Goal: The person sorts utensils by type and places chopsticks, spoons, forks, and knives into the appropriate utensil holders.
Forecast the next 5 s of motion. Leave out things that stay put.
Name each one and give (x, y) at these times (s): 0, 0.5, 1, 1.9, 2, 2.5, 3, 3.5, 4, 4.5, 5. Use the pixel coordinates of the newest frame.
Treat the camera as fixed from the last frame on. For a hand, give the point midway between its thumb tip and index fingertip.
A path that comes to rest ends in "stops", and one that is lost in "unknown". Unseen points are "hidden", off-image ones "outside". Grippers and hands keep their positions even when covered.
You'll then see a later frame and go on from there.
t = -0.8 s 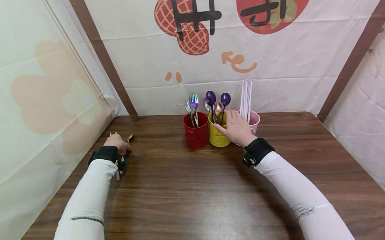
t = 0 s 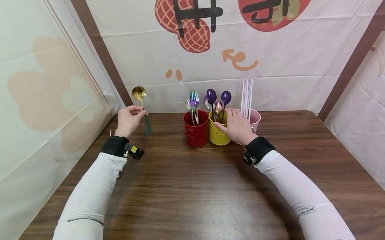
gold spoon with green handle: (143, 109) (167, 92) (197, 88) (215, 109) (215, 111) (216, 115) stops
left hand: (138, 111) (162, 95) (190, 90) (206, 110) (206, 112) (202, 114) (189, 120) (151, 116) (115, 142) (113, 151) (116, 150)
right hand: (212, 117) (212, 117) (212, 117) (213, 117) (213, 117) (212, 117) (212, 117) (220, 112) (240, 112) stops

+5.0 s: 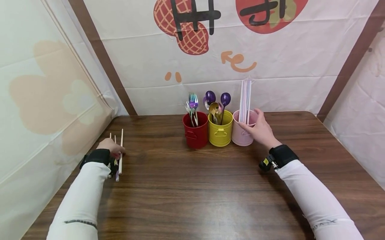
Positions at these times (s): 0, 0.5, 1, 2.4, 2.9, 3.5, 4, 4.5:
white chopstick: (122, 151) (126, 123) (141, 95) (230, 95) hidden hidden hidden hidden
left hand: (116, 152) (122, 129) (143, 105) (225, 107) (218, 112) (150, 111) (114, 129) (111, 157)

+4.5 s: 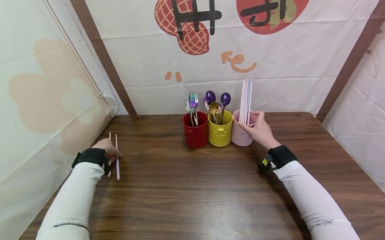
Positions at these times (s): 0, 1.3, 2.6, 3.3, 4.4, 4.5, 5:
lavender chopstick: (117, 157) (148, 114) (227, 88) (239, 112) hidden hidden hidden
left hand: (111, 156) (140, 116) (220, 93) (226, 110) (121, 136) (117, 138) unknown

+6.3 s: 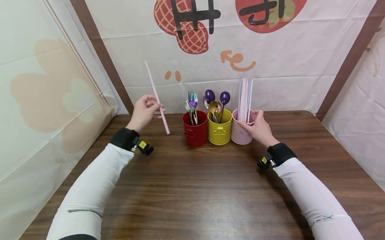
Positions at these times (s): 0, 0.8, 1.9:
pink chopstick: (157, 97) (204, 73) hidden
left hand: (152, 102) (203, 79) unknown

